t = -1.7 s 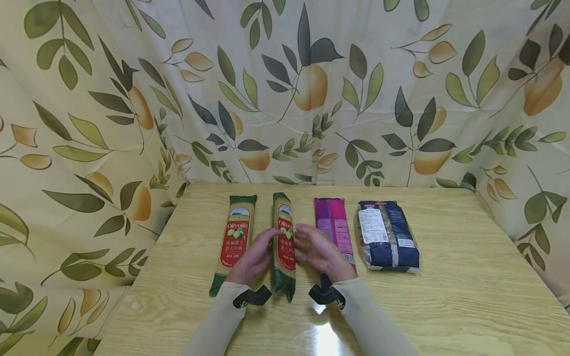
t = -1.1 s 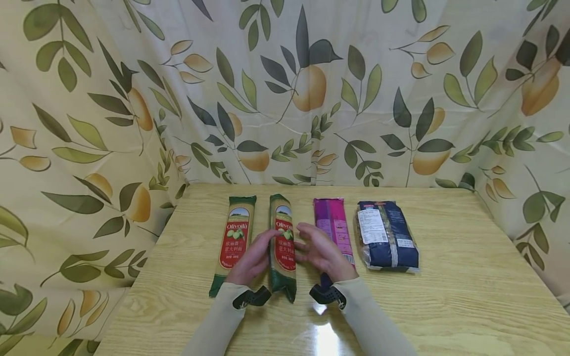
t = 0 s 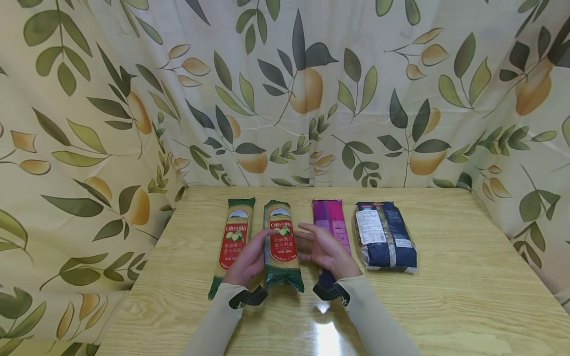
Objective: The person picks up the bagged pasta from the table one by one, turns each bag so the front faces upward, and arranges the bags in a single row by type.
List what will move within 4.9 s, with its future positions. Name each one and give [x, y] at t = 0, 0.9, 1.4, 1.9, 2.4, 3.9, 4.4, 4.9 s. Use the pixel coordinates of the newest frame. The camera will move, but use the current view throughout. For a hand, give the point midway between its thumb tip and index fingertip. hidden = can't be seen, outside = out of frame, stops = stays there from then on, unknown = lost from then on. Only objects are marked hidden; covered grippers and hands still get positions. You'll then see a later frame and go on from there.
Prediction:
left hand: [287, 228] [289, 229] [287, 228] [286, 230] [286, 231] [284, 234] [283, 234] [273, 224]
right hand: [311, 225] [300, 230] [302, 228] [301, 227] [300, 229] [294, 233] [294, 234] [300, 227]

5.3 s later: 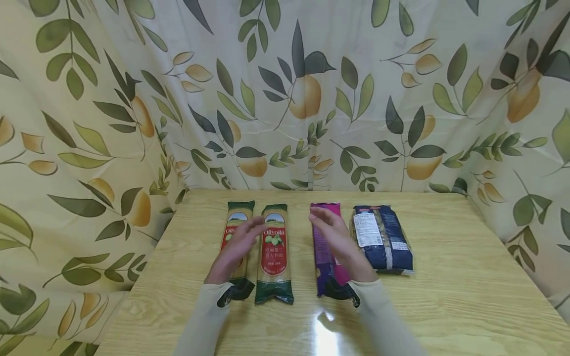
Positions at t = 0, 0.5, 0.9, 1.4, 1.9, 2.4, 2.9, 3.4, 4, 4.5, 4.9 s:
magenta and purple spaghetti bag: [330, 247] [330, 247] [330, 247] [330, 247] [330, 247] [330, 247] [330, 247] [331, 248] [327, 249] [321, 251] [319, 251]
left hand: [277, 221] [296, 212] [302, 213] [307, 218] [313, 225] [319, 230] [322, 235] [327, 238] [326, 237] [321, 236] [320, 238]
right hand: [321, 212] [338, 209] [341, 213] [343, 214] [342, 217] [341, 219] [343, 222] [341, 224] stops

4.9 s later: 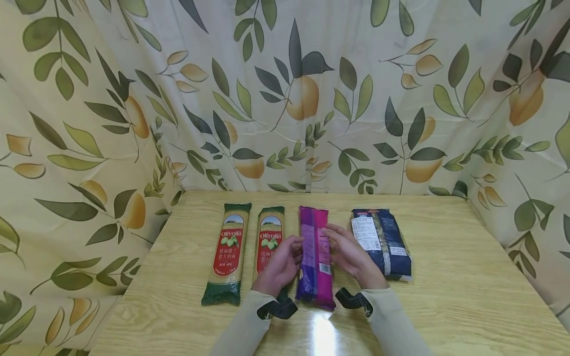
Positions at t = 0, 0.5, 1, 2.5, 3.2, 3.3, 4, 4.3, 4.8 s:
magenta and purple spaghetti bag: [316, 255] [314, 257] [312, 255] [320, 256] [332, 256] [332, 256] [316, 258] stops
left hand: [317, 242] [320, 239] [315, 236] [319, 239] [335, 245] [335, 245] [327, 243] stops
right hand: [335, 226] [337, 225] [340, 226] [340, 234] [350, 230] [349, 230] [329, 231] [329, 231] [338, 236]

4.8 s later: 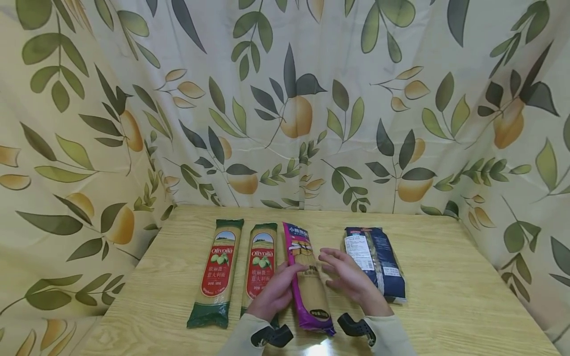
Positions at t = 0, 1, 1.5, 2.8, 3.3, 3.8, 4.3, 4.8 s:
left hand: [316, 262] [313, 258] [314, 258] [310, 260] [311, 260] [312, 258] [311, 256] [303, 244]

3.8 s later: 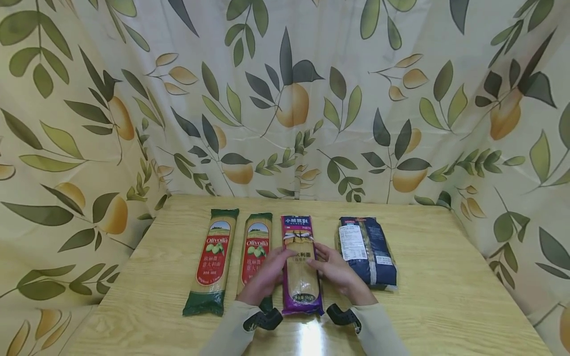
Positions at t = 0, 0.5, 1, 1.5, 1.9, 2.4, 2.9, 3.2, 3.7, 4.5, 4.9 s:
left hand: [307, 249] [306, 246] [298, 236] [313, 227] [337, 229] [345, 238] [346, 245] [347, 249] [353, 252] stops
right hand: [320, 250] [320, 250] [330, 237] [366, 215] [395, 214] [399, 222] [400, 230] [399, 234] [398, 234] stops

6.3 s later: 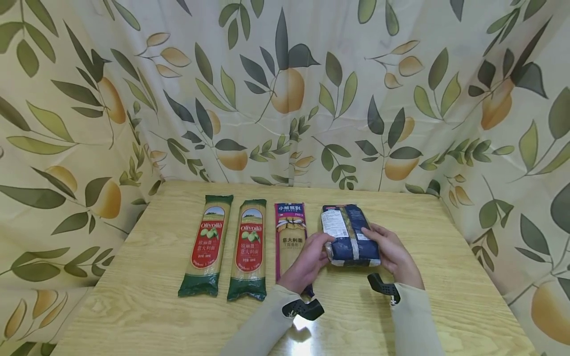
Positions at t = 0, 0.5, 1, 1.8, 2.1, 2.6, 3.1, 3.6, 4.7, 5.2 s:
navy blue short pasta bag: [349, 235] [352, 236] [356, 236] [364, 234] [362, 233] [358, 233] [352, 233] [349, 233] [336, 234] [331, 234]
left hand: [343, 235] [349, 241] [351, 244] [355, 244] [356, 243] [354, 242] [353, 239] [349, 237] stops
right hand: [375, 223] [377, 224] [381, 223] [390, 220] [387, 219] [378, 219] [366, 217] [361, 215] [355, 221] [349, 223]

